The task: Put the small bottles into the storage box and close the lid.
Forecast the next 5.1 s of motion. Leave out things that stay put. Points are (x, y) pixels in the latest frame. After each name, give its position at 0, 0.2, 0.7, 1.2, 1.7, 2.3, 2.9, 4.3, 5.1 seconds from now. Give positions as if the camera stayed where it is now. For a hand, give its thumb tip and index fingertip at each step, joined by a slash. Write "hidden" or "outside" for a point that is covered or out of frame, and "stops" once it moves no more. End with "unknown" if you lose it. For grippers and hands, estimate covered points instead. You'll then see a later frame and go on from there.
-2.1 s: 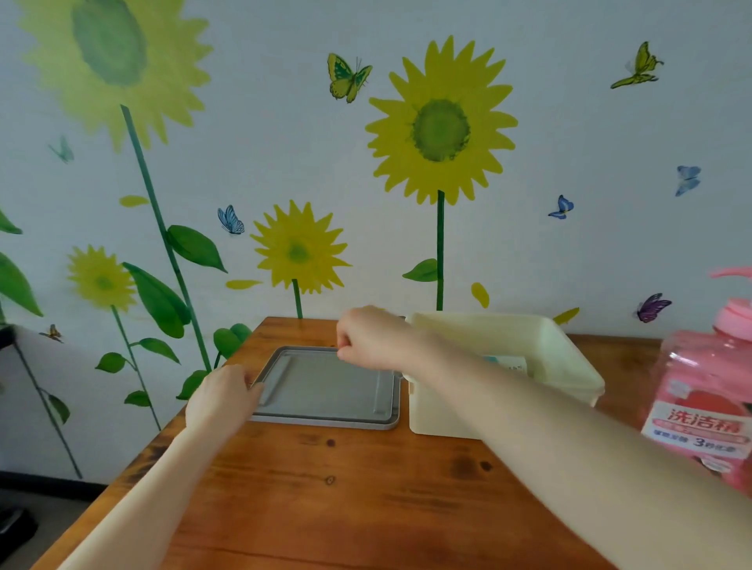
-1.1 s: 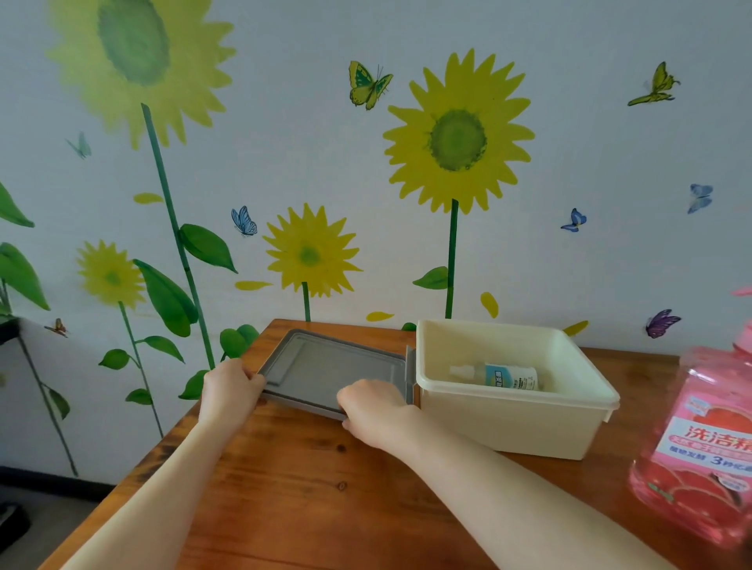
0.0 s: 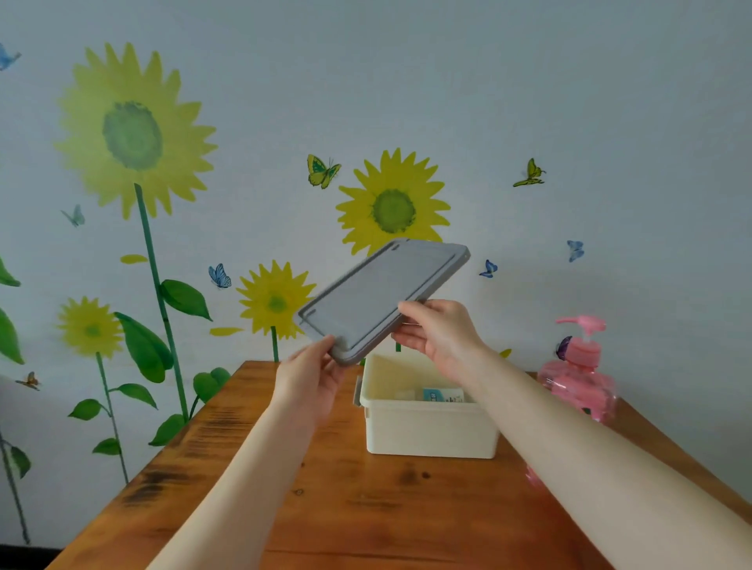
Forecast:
gray plastic lid: (382, 294) (401, 293) (427, 349) (428, 373) (423, 387) (446, 446) (452, 455) stops
cream plastic storage box: (430, 414) (430, 414) (430, 414) (430, 414) (427, 438) (450, 519) (457, 533) (451, 527) (452, 529)
left hand: (335, 341)/(338, 341) (332, 327)/(333, 326) (367, 360)/(367, 359) (370, 376)/(371, 382) (359, 397)/(362, 404) (359, 449)/(360, 460) (436, 441)/(424, 439) (386, 447)/(360, 448) (433, 441)/(425, 425)
right hand: (397, 307)/(395, 309) (464, 280)/(461, 288) (504, 358)/(501, 344) (494, 390)/(495, 380) (491, 402)/(490, 398) (540, 464)/(529, 451) (546, 465)/(539, 461) (424, 426)/(422, 411) (445, 413)/(432, 408)

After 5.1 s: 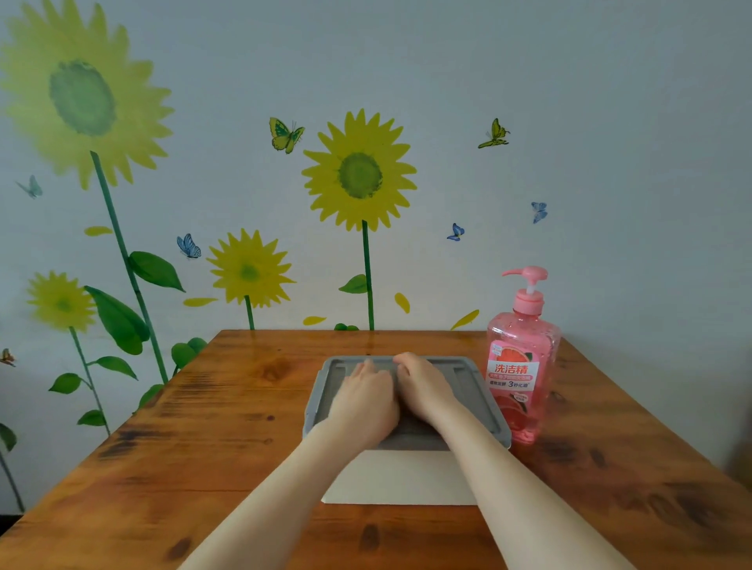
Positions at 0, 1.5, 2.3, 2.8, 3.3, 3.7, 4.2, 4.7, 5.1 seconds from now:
gray plastic lid: (404, 397) (401, 399) (401, 398) (405, 399) (368, 401) (250, 390) (214, 382) (233, 365) (254, 342)
cream plastic storage box: (404, 464) (404, 464) (404, 464) (406, 464) (373, 462) (256, 450) (219, 443) (233, 421) (254, 390)
left hand: (388, 388)/(383, 375) (452, 385)/(452, 380) (453, 386)/(454, 381) (417, 378)/(404, 363) (342, 436)/(335, 407) (211, 424)/(212, 409) (180, 416)/(191, 380) (205, 394)/(216, 364) (233, 367)/(240, 344)
right hand: (402, 364)/(392, 361) (481, 402)/(502, 378) (475, 399)/(475, 387) (452, 422)/(472, 378) (410, 449)/(425, 391) (275, 433)/(305, 387) (239, 420)/(261, 382) (277, 402)/(246, 369) (294, 381)/(271, 353)

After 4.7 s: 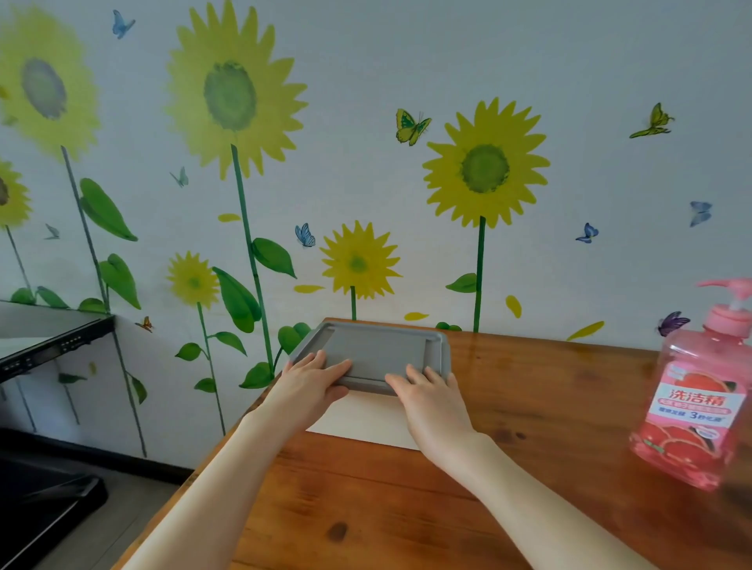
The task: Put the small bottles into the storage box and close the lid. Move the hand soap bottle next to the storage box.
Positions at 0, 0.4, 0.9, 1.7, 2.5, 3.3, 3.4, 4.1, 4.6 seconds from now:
gray plastic lid: (374, 355) (383, 334) (391, 311) (395, 300) stops
cream plastic storage box: (368, 410) (379, 382) (386, 350) (391, 334) stops
left hand: (346, 380)/(352, 352) (363, 356)/(365, 334) (373, 327)/(375, 309) (381, 313)/(382, 297) (377, 312)/(378, 297) (443, 308)/(431, 272) (457, 308)/(447, 275) (608, 351)/(575, 317) (694, 406)/(619, 368)
right hand: (420, 399)/(387, 361) (425, 378)/(401, 347) (422, 348)/(405, 322) (424, 334)/(410, 310) (424, 331)/(410, 305) (465, 331)/(442, 313) (479, 339)/(454, 324) (667, 363)/(638, 340) outside/(749, 409)

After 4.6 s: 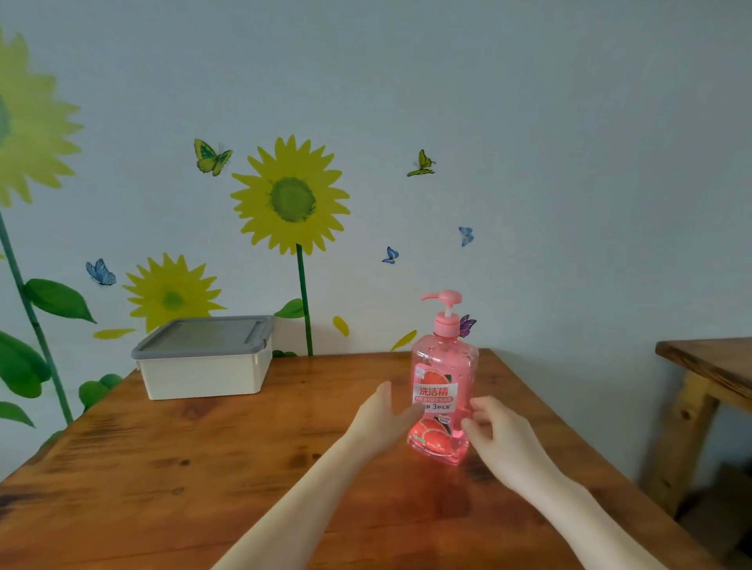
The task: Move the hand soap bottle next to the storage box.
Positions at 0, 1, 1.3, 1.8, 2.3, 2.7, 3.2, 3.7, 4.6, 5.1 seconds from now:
pink pump soap bottle: (441, 391) (439, 393) (440, 395) (406, 365) (318, 314) (300, 311) (297, 327) (298, 341) stops
left hand: (424, 401)/(386, 375) (432, 410)/(415, 391) (438, 413)/(417, 389) (392, 372)/(391, 354) (290, 307)/(300, 300) (268, 310)/(279, 301) (271, 330)/(278, 315) (276, 346)/(282, 330) (286, 367)/(287, 356) (284, 364)/(286, 347)
right hand: (463, 414)/(461, 395) (447, 422)/(459, 390) (450, 418)/(464, 390) (429, 379)/(424, 355) (344, 325)/(334, 308) (324, 320)/(316, 302) (314, 333)/(309, 315) (311, 348)/(313, 329) (299, 355)/(318, 338) (303, 346)/(308, 342)

